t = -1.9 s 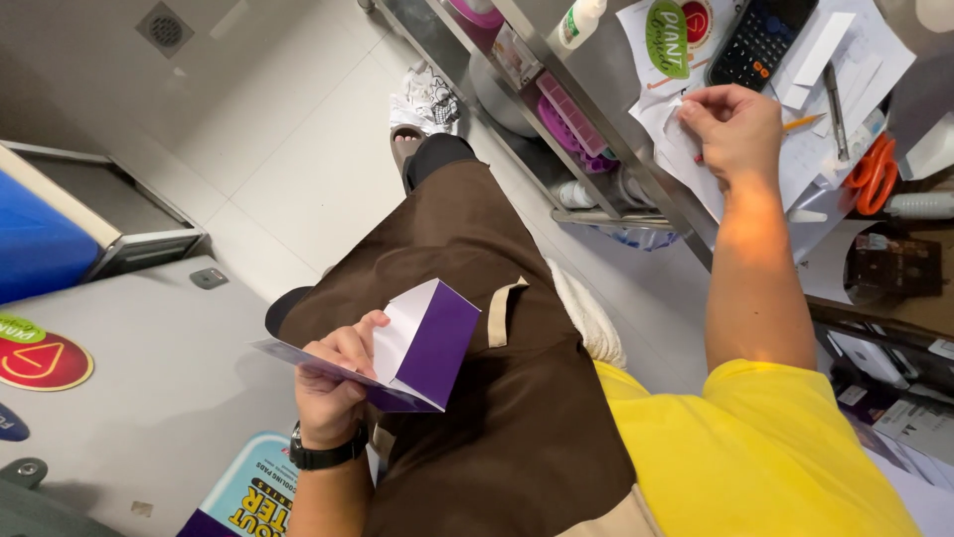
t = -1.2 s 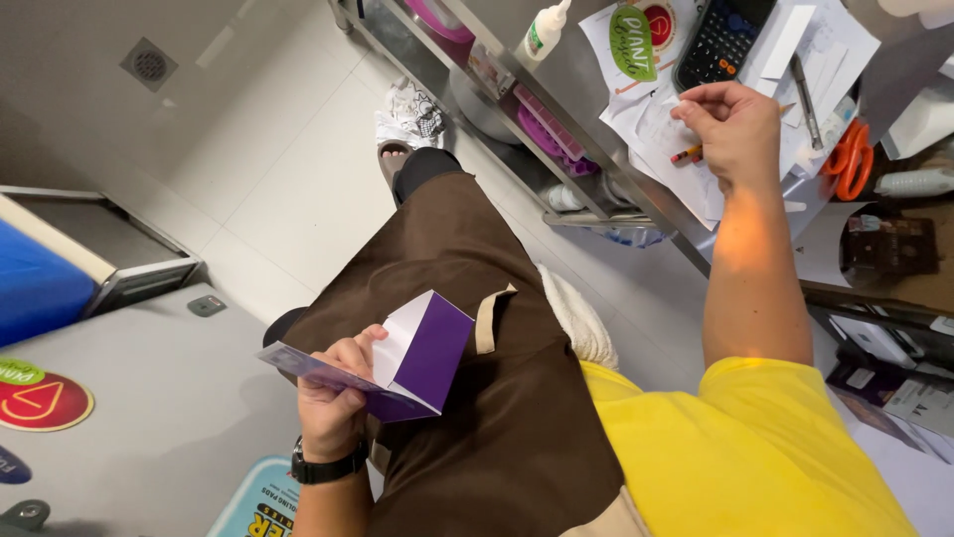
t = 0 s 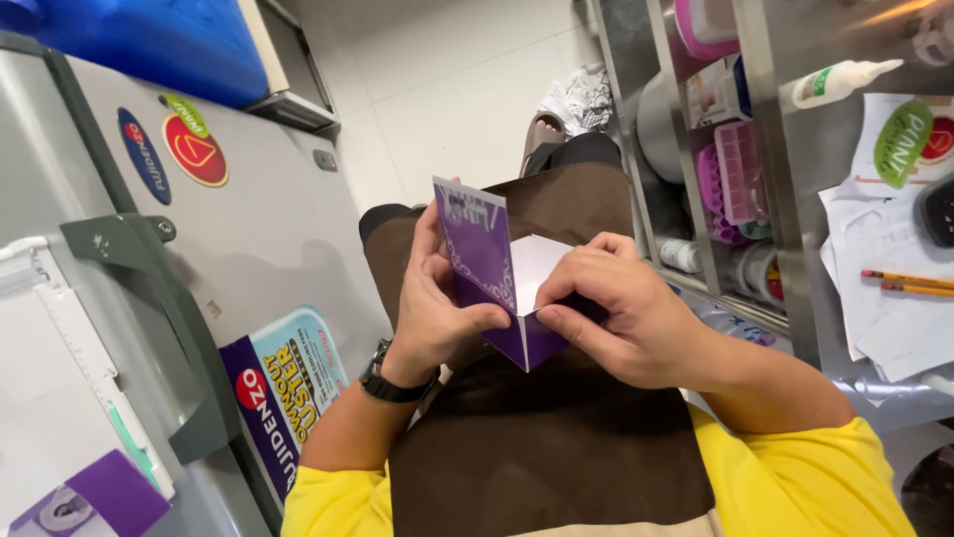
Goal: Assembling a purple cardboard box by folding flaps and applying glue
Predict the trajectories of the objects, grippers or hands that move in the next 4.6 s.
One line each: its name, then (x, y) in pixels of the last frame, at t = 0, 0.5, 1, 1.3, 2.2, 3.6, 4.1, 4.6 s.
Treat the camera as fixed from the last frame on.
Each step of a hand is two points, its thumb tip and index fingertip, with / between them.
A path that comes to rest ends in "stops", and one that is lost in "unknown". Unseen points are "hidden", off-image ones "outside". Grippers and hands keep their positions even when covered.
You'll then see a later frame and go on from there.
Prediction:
purple cardboard box: (504, 283) (494, 284) (482, 257) (481, 251) (506, 238) (503, 241) (514, 285) (542, 287)
left hand: (501, 320)/(449, 195) (498, 329)/(443, 195) (501, 311)/(413, 224) (502, 357)/(504, 283) (512, 335)/(510, 286) (485, 331)/(491, 304) (476, 336)/(482, 301) (507, 334)/(514, 309)
right hand: (542, 311)/(546, 317) (521, 325)/(530, 323) (530, 308)/(534, 311) (531, 298)/(529, 303) (537, 309)/(521, 297) (530, 316)/(510, 297) (522, 320)/(506, 312) (561, 305)/(569, 301)

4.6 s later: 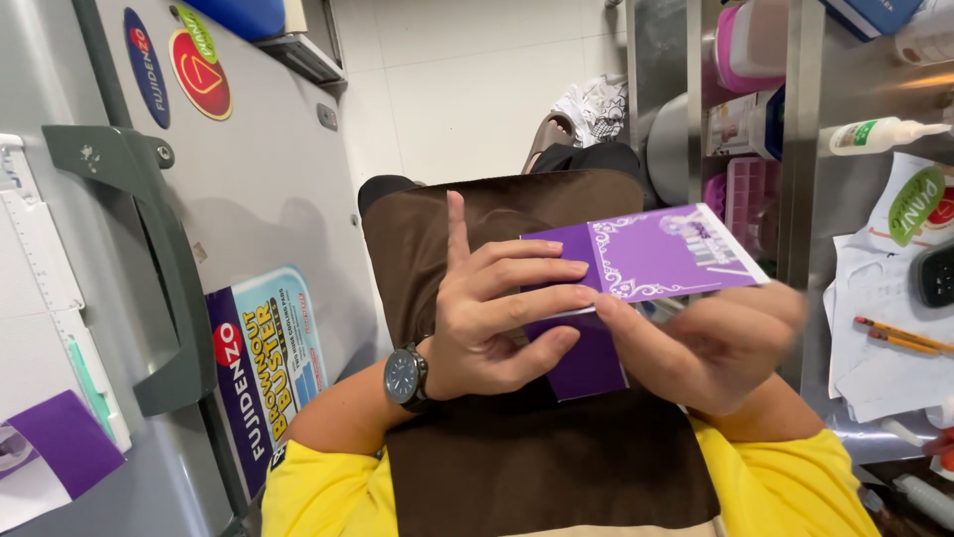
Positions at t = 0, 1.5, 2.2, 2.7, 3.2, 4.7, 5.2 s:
purple cardboard box: (608, 283) (561, 268) (442, 274) (446, 270) (461, 262) (497, 273) (499, 273)
left hand: (575, 326)/(587, 302) (535, 309)/(516, 290) (435, 287)/(415, 274) (438, 297)/(418, 284) (454, 325)/(427, 320) (485, 317)/(478, 296) (487, 316)/(483, 294)
right hand: (611, 305)/(629, 302) (551, 273)/(545, 274) (451, 228)/(429, 233) (458, 245)/(451, 262) (484, 297)/(518, 281) (531, 270)/(623, 273) (528, 272)/(641, 273)

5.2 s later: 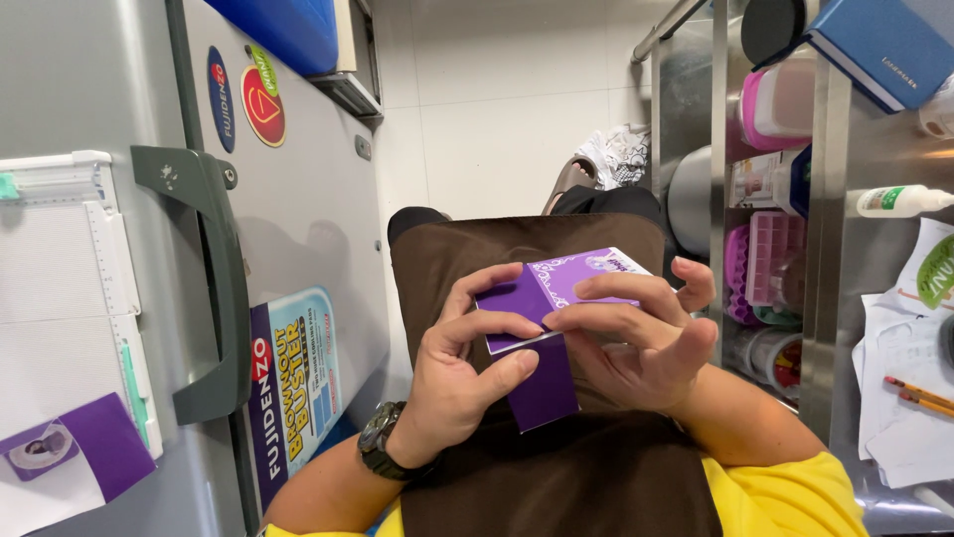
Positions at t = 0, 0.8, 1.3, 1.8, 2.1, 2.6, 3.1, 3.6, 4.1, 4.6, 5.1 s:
purple cardboard box: (552, 316) (560, 314) (553, 319) (570, 330) (573, 331) (581, 344) (589, 342) (603, 347) (604, 336) (596, 335) (592, 335)
left hand: (534, 355)/(533, 334) (548, 371)/(559, 346) (519, 354)/(533, 329) (543, 376)/(564, 345) (544, 375)/(564, 345) (550, 390)/(575, 353) (558, 397)/(587, 349) (572, 412)/(602, 360) (572, 405)/(601, 354) (565, 398)/(594, 347) (559, 401)/(589, 351)
right hand: (575, 315)/(703, 329) (576, 340)/(761, 370) (593, 390)/(635, 328) (594, 446)/(636, 400) (594, 450)/(620, 408) (611, 459)/(627, 413) (619, 475)/(637, 418) (654, 501)/(655, 428) (656, 501)/(654, 423) (659, 502)/(650, 421) (661, 511)/(647, 425)

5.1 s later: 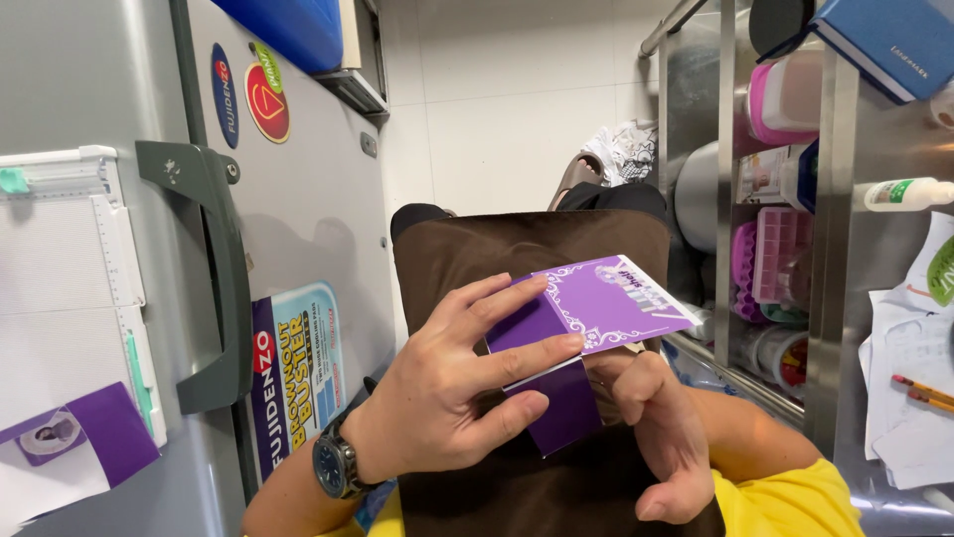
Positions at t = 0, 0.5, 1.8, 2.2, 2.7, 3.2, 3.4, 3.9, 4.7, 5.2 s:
purple cardboard box: (578, 328) (571, 328) (514, 167) (534, 185) (544, 198) (560, 224) (564, 230) (566, 237) (569, 238) (572, 227)
left hand: (543, 394)/(573, 344) (538, 391)/(567, 342) (483, 203)/(517, 168) (498, 245)/(531, 229) (506, 256)/(541, 239) (518, 306)/(553, 257) (522, 299)/(557, 259) (531, 286)/(563, 253) (539, 269)/(560, 235) (543, 268)/(537, 238)
right hand: (643, 505)/(633, 419) (639, 501)/(627, 415) (540, 312)/(564, 274) (546, 342)/(582, 296) (552, 353)/(583, 315) (571, 391)/(577, 343) (574, 392)/(584, 345) (584, 390)/(597, 346) (584, 382)/(586, 338) (594, 387)/(587, 338)

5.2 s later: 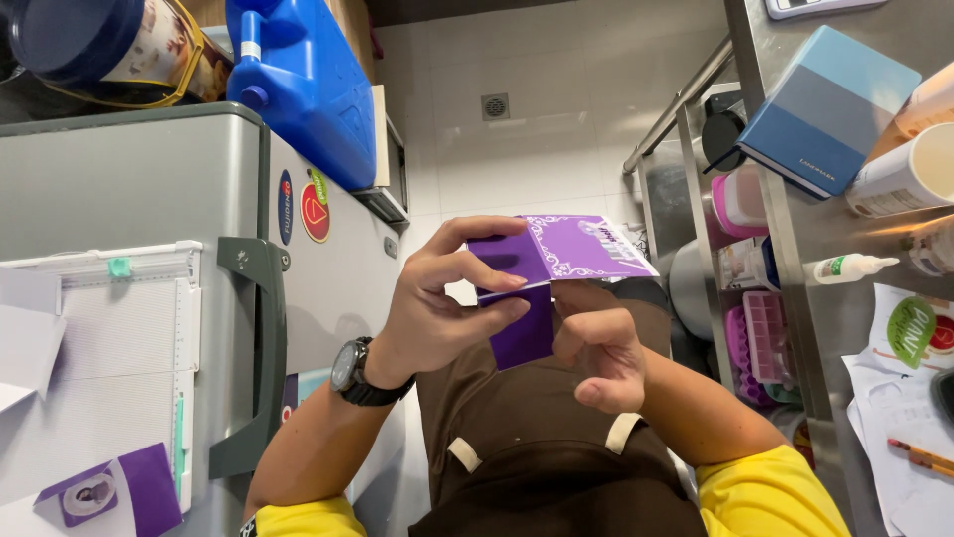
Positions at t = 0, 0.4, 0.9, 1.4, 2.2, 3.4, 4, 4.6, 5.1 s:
left hand: (527, 308)/(520, 282) (531, 307)/(537, 281) (529, 312)/(550, 282) (510, 313)/(532, 281) (514, 328)/(533, 301) (519, 331)/(533, 310) (518, 338)/(532, 316) (514, 341)/(527, 318) (518, 341)/(521, 315)
right hand: (569, 396)/(567, 366) (572, 400)/(567, 368) (581, 405)/(578, 372) (609, 403)/(586, 366) (596, 414)/(589, 380) (566, 386)/(593, 370) (566, 393)/(590, 376) stops

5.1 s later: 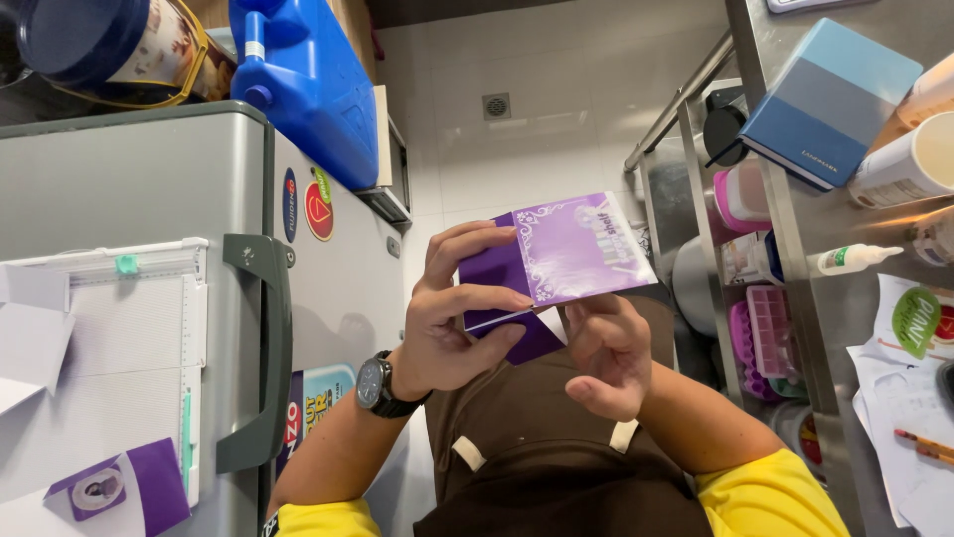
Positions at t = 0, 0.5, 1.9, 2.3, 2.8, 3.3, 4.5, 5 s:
purple cardboard box: (541, 274) (535, 258) (525, 271) (521, 274) (523, 277) (530, 276) (532, 273) (532, 266)
left hand: (525, 327)/(528, 301) (535, 325)/(540, 319) (509, 314)/(508, 289) (506, 306)/(504, 277) (504, 303)/(505, 276) (510, 308)/(514, 280) (520, 307)/(522, 278) (517, 300)/(505, 282)
right hand: (570, 383)/(591, 366) (580, 382)/(590, 361) (583, 383)/(575, 360) (582, 375)/(571, 355) (580, 372)/(571, 354) (590, 385)/(576, 360) (606, 395)/(567, 363) (607, 390)/(571, 366)

